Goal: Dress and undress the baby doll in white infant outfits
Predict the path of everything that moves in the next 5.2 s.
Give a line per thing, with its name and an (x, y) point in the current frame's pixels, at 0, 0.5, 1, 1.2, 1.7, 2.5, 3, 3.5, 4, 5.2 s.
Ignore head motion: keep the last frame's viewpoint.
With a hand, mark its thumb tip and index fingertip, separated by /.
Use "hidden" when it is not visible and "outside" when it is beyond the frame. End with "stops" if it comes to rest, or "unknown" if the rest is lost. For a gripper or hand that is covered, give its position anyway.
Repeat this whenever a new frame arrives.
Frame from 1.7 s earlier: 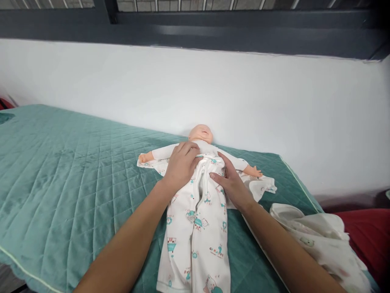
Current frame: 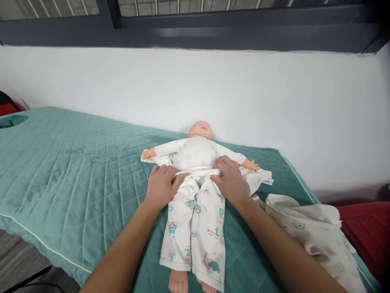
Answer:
white baby pants with teal print: (195, 221) (196, 224) (196, 225) (197, 225) (197, 217) (197, 212) (191, 214) (190, 219) (188, 281) hidden
left hand: (184, 174)/(176, 179) (170, 188)/(176, 181) (170, 186)/(175, 182) (170, 187)/(175, 182) (175, 178)/(181, 174) (173, 208)/(178, 209) (167, 208)/(173, 202) (171, 235)/(168, 235) (163, 279)/(155, 276) unknown
right hand: (215, 173)/(215, 173) (219, 179)/(217, 179) (220, 191)/(221, 193) (219, 195)/(225, 198) (217, 185)/(224, 180) (224, 194)/(222, 195) (200, 243)/(208, 217) (185, 283)/(198, 223) outside unknown

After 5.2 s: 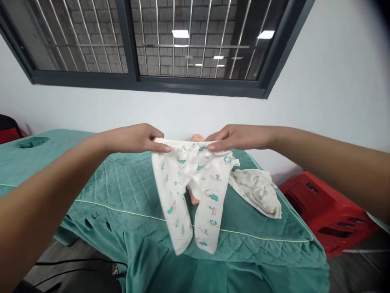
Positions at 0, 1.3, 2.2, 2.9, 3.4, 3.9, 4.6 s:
white baby pants with teal print: (193, 181) (164, 181) stops
baby doll with white cloth body: (196, 167) (198, 157) (139, 153) (142, 150) stops

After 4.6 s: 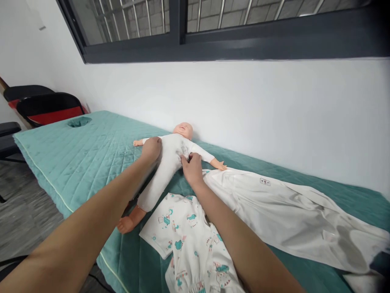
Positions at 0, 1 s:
left hand: (161, 138)/(161, 143) (187, 143)/(184, 141)

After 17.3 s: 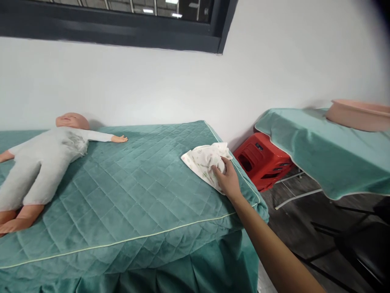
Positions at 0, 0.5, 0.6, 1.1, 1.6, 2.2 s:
cream baby top with faint print: (207, 164) (207, 164) (207, 163) (138, 168) (144, 197) (143, 205)
right hand: (213, 165)/(219, 156) (213, 165)/(219, 156) (214, 165)/(219, 156) (161, 178)/(154, 178) (181, 180)/(167, 183) (141, 180)/(143, 171)

